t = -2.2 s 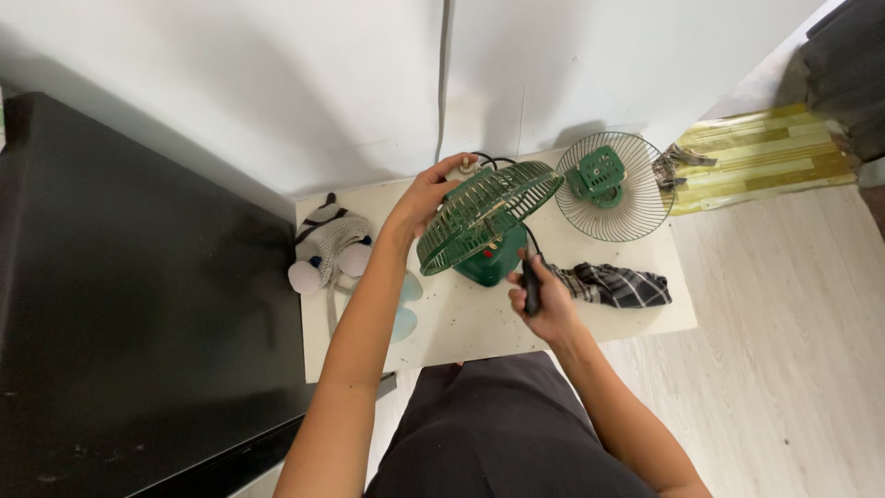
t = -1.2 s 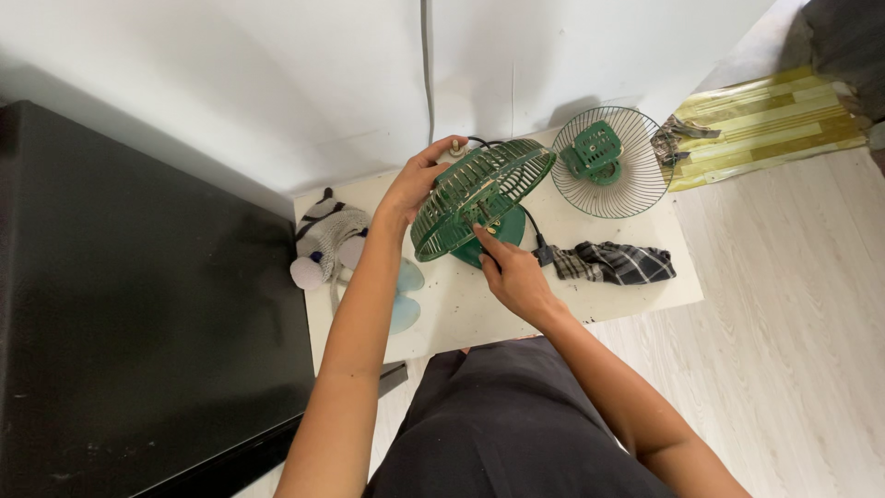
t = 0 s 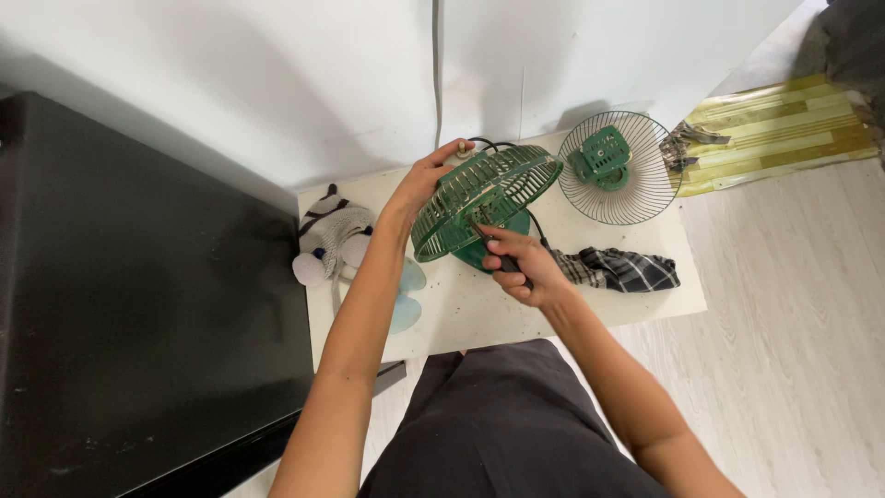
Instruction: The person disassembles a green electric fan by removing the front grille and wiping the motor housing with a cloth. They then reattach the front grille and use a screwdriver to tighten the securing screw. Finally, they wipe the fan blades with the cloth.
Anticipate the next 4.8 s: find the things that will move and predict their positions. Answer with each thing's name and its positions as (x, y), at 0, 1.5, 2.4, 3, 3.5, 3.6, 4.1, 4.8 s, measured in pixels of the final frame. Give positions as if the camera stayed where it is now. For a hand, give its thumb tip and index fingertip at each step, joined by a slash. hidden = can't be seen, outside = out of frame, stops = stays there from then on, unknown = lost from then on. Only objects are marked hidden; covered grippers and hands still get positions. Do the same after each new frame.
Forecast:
green electric fan: (484, 208) (500, 189) (500, 189) (500, 189) (494, 196) (494, 193) (491, 201) (477, 199)
black-handled screwdriver: (507, 260) (506, 251) (511, 246) hidden hidden hidden (486, 277) (534, 289)
left hand: (460, 168)/(472, 144) (474, 199)/(488, 196) (482, 197)/(493, 202) (427, 124)/(430, 107) (483, 153)/(499, 133) (483, 153)/(501, 133) (484, 157)/(501, 133) (429, 246)/(428, 198)
right hand: (494, 245)/(477, 227) (495, 218)/(493, 215) (500, 208)/(489, 219) (487, 228)/(493, 217) (482, 220)/(485, 222) (481, 216)/(482, 220) (480, 221)/(473, 233) (556, 210)/(557, 203)

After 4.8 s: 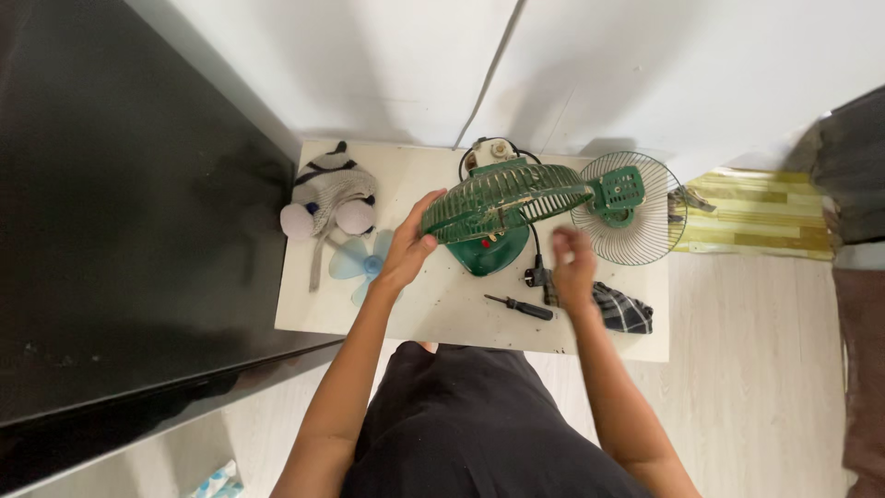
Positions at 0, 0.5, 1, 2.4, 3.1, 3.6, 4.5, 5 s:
green electric fan: (501, 208) (502, 202) (478, 192) (467, 204) stops
light blue fan blade: (368, 264) (368, 264) (368, 264) (414, 289) (540, 310) (519, 307) (388, 316) (329, 324)
black checkered cloth: (617, 307) (617, 307) (617, 307) (617, 307) (585, 310) (556, 304) (414, 274) (349, 267)
left hand: (438, 241)/(443, 192) (438, 228)/(446, 189) (397, 207)/(420, 184) (421, 304)/(418, 283) (544, 327)/(553, 303) (526, 322)/(531, 297) (392, 281)/(377, 276) (324, 277)/(315, 288)
right hand: (556, 237)/(557, 231) (613, 157)/(568, 147) (570, 112)/(543, 123) (601, 289)/(602, 255) (583, 308)/(601, 265) (566, 266)/(568, 265) (386, 269)/(386, 253) (326, 252)/(328, 242)

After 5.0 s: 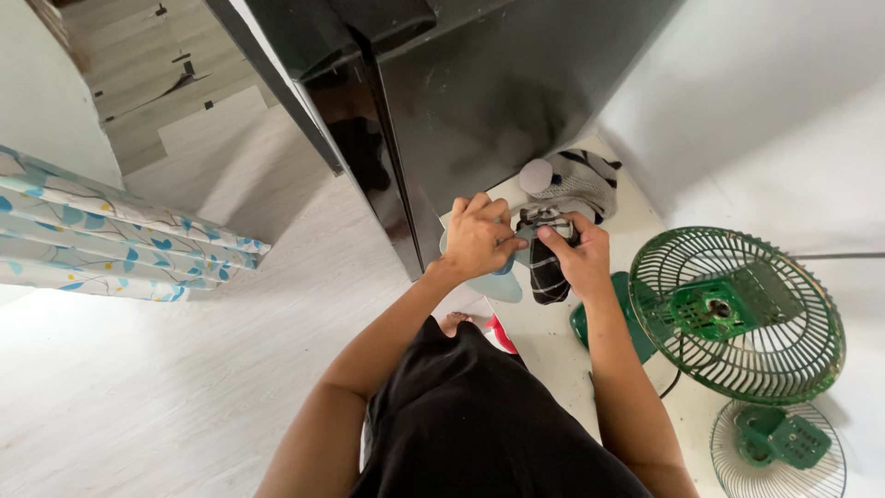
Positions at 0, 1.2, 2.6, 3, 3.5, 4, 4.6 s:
light blue fan blade: (499, 274) (527, 243) (515, 205) (544, 244) (561, 246) (568, 236) (548, 229)
black checkered cloth: (548, 257) (602, 239) (590, 263) (593, 272) (603, 295) (666, 257) (654, 276)
left hand: (525, 242)/(507, 240) (537, 229)/(529, 224) (502, 188)/(494, 193) (537, 189)/(519, 136) (563, 205)/(548, 212) (573, 197)/(571, 201) (559, 194)/(552, 196)
right hand: (542, 230)/(547, 225) (598, 230)/(609, 220) (611, 226)/(616, 217) (573, 252)/(593, 247) (617, 268)/(622, 262) (635, 264)/(682, 240) (637, 272)/(682, 231)

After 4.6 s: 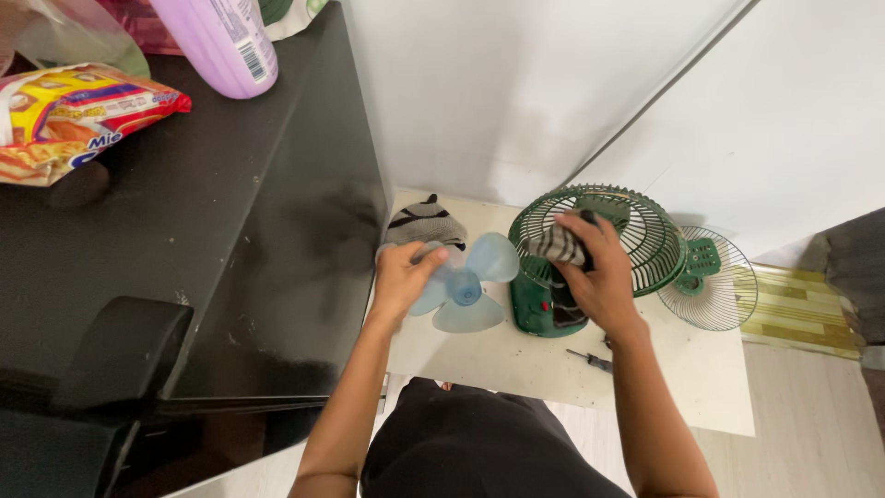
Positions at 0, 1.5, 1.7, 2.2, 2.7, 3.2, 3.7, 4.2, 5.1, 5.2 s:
light blue fan blade: (463, 285) (505, 280) (498, 276) (466, 233) (441, 230) (451, 240) (467, 272) (505, 303) (590, 313) (598, 313)
black checkered cloth: (566, 263) (533, 313) (522, 316) (505, 346) (496, 326) (507, 249) (517, 298) (578, 299) (623, 328) (632, 378)
left hand: (444, 254)/(440, 257) (467, 255)/(468, 263) (450, 252)/(456, 260) (419, 235)/(430, 235) (407, 253)/(405, 259) (413, 268)/(410, 271) (416, 269)/(431, 278) (498, 309)/(505, 292) (596, 323)/(597, 307) (605, 328)/(606, 311)
right hand: (550, 263)/(549, 218) (519, 299)/(533, 279) (532, 286)/(536, 279) (488, 333)/(504, 312) (485, 301)/(472, 284) (511, 274)/(497, 247) (509, 298)/(512, 279) (582, 282)/(581, 256) (620, 345)/(610, 321) (611, 342)/(605, 327)

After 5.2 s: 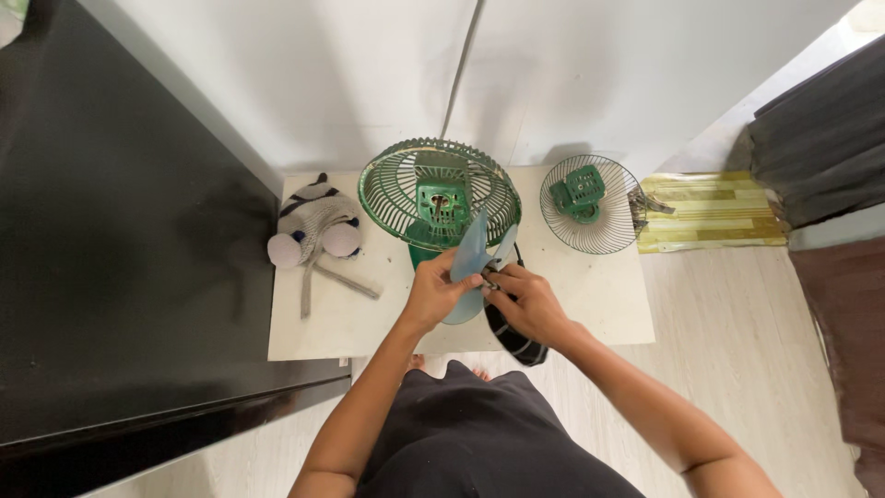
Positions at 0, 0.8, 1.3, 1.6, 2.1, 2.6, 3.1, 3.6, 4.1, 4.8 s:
light blue fan blade: (474, 266) (503, 271) (524, 273) (509, 283) (510, 291) (506, 300) (482, 285) (494, 285) (470, 305) (453, 276)
black checkered cloth: (513, 325) (578, 297) (523, 349) (557, 324) (538, 296) (527, 309) (559, 355) (572, 349) (590, 287) (590, 287)
left hand: (482, 280)/(483, 262) (500, 281)/(503, 261) (495, 295)/(521, 277) (499, 291)/(507, 273) (508, 295)/(520, 282) (491, 306)/(506, 289) (473, 299)/(484, 280) (475, 311)/(495, 290) (470, 332)/(479, 327) (438, 302)/(437, 289)
right hand: (489, 293)/(484, 278) (521, 302)/(519, 283) (541, 283)/(528, 284) (586, 273)/(573, 273) (532, 311)/(530, 285) (513, 322)/(511, 301) (548, 316)/(553, 310) (555, 313)/(548, 316) (513, 284)/(520, 278) (491, 277)/(517, 255)

